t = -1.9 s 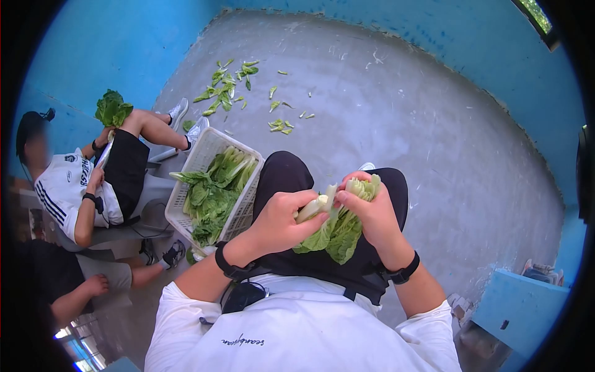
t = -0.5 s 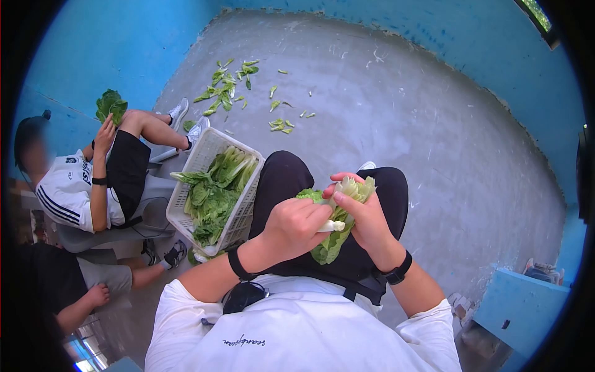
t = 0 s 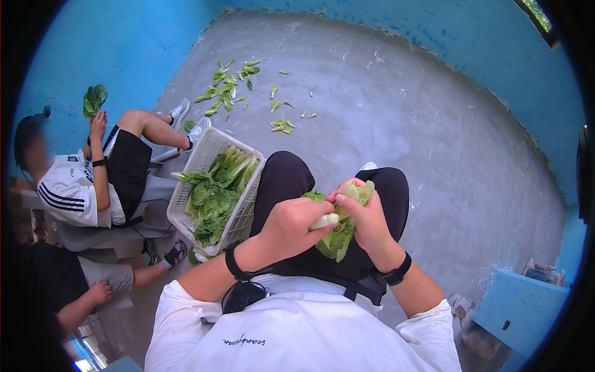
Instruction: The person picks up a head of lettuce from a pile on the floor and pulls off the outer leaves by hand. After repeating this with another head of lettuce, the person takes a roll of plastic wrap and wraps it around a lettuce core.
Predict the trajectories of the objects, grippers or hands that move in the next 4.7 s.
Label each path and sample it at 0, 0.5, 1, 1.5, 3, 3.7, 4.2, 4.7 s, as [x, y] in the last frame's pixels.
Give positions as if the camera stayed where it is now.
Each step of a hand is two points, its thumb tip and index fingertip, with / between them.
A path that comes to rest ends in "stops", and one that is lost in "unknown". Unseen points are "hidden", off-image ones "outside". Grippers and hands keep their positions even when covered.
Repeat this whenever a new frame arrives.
bunch of lettuce leaves: [346, 216] [355, 218] [345, 227] [339, 228] [347, 229] [345, 228] [342, 232] [342, 238]
pale lettuce core: [320, 219] [309, 220] [304, 225] [312, 220] [305, 215] [312, 216] [313, 225] [307, 223]
left hand: [332, 222]/[329, 212] [315, 213]/[317, 198] [319, 215]/[309, 207] [317, 214]/[316, 208] [307, 205]/[313, 204] [324, 232]/[311, 217] [315, 237]/[313, 224] [294, 223]/[298, 216]
right hand: [337, 199]/[337, 191] [345, 202]/[347, 192] [325, 218]/[331, 212] [318, 221]/[328, 213] [341, 215]/[339, 206] [323, 222]/[332, 213] [326, 236]/[330, 220] [335, 238]/[334, 231]

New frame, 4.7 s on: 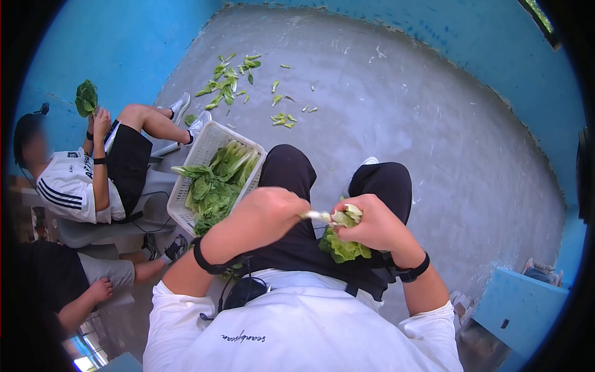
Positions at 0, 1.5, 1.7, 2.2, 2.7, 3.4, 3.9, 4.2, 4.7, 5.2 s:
bunch of lettuce leaves: [346, 231] [350, 219] [349, 219] [337, 221] [337, 220] [346, 217] [346, 214] [354, 205] [347, 204] [343, 198]
pale lettuce core: [311, 215] [288, 188] [291, 193] [309, 207] [321, 203] [319, 209] [317, 205] [331, 203] [336, 197] [334, 198]
left hand: [298, 216]/[302, 208] [302, 181]/[300, 152] [303, 189]/[305, 160] [304, 165]/[329, 169] [314, 168]/[324, 154] [322, 179]/[328, 160] [324, 197]/[323, 189] [342, 211]/[339, 198] [347, 200]/[343, 194] [349, 204]/[341, 187]
right hand: [339, 231]/[338, 224] [351, 191]/[351, 185] [350, 190]/[350, 183] [324, 204]/[321, 191] [320, 208]/[322, 194] [332, 199]/[333, 187] [336, 193]/[336, 180] [350, 171]/[352, 163] [357, 165]/[355, 162] [341, 176]/[350, 159]

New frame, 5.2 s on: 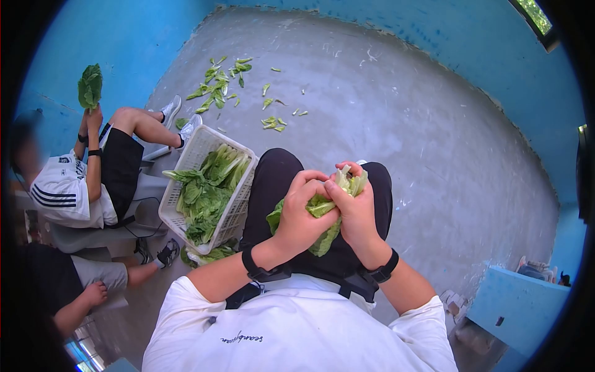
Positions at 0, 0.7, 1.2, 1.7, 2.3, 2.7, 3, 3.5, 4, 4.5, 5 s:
bunch of lettuce leaves: [331, 205] [327, 217] [322, 218] [316, 220] [321, 227] [319, 227] [308, 224] [311, 228] [313, 226] [320, 242] [320, 240]
left hand: [336, 210]/[329, 193] [335, 244]/[332, 165] [329, 243]/[334, 213] [325, 237]/[327, 212] [340, 239]/[340, 202] [336, 239]/[336, 208] [324, 227]/[324, 193] [324, 231]/[327, 189] [327, 239]/[331, 211] [331, 258]/[338, 232] [334, 254]/[339, 233]
right hand: [329, 183]/[337, 166] [309, 223]/[320, 189] [312, 241]/[313, 210] [336, 208]/[331, 162] [344, 187]/[319, 171] [342, 185]/[317, 173] [331, 205]/[335, 167] [325, 210]/[332, 184] [336, 218]/[329, 188] [332, 215]/[322, 206] [331, 211]/[322, 205]

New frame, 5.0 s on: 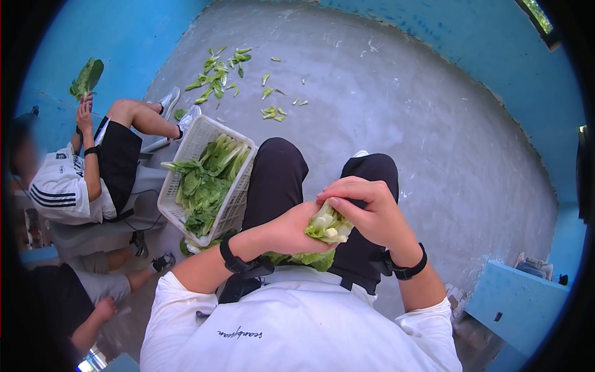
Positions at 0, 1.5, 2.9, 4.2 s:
bunch of lettuce leaves: [322, 232] [316, 228] [305, 200] [329, 204]
left hand: [336, 247]/[341, 225] [340, 235]/[343, 200] [323, 198]/[318, 164] [343, 211]/[306, 135]
right hand: [333, 203]/[324, 196] [337, 220]/[335, 207] [303, 237]/[315, 167] [315, 205]/[314, 185]

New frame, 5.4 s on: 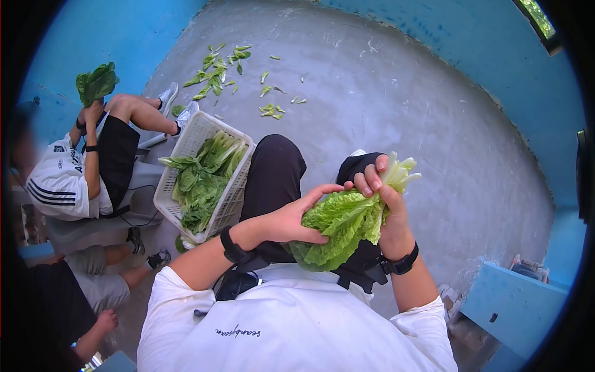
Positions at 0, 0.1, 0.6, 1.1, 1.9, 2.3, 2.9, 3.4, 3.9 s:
bunch of lettuce leaves: [353, 214] [352, 214] [355, 200] [341, 216] [330, 233] [329, 235] [330, 236] [330, 234] [332, 227]
left hand: [327, 241]/[343, 191] [325, 239]/[339, 189] [314, 205]/[326, 195] [313, 225]/[321, 166] [321, 227]/[328, 215] [320, 229]/[325, 219] [310, 241]/[310, 226] [281, 174]/[276, 181] [322, 225]/[322, 211]
right hand: [384, 188]/[382, 169] [381, 186]/[382, 169] [401, 160]/[396, 152] [319, 223]/[332, 195] [306, 244]/[308, 198] [308, 250]/[308, 198] [309, 254]/[312, 198] [312, 244]/[317, 201] [313, 240]/[337, 157]

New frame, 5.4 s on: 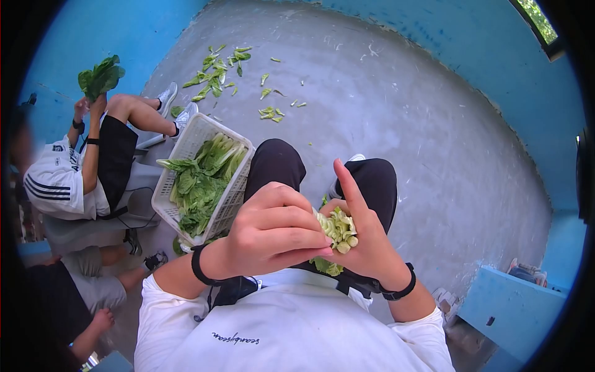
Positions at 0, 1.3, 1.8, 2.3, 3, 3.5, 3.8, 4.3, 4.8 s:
bunch of lettuce leaves: [335, 234] [340, 241] [340, 242] [342, 227] [319, 220] [322, 221] [350, 203] [360, 206] [356, 193]
left hand: [325, 251]/[324, 240] [317, 232]/[323, 222] [317, 237]/[326, 226] [330, 253]/[327, 165] [328, 236]/[330, 207] [329, 240]/[330, 212] [321, 243]/[321, 180] [318, 240]/[333, 198] [313, 223]/[321, 185]
right hand: [311, 248]/[338, 161] [322, 248]/[332, 173] [324, 250]/[325, 177] [328, 221]/[343, 157] [309, 214]/[327, 164] [309, 212]/[313, 196] [387, 178]/[389, 171] [410, 160]/[404, 155] [404, 155]/[397, 161]

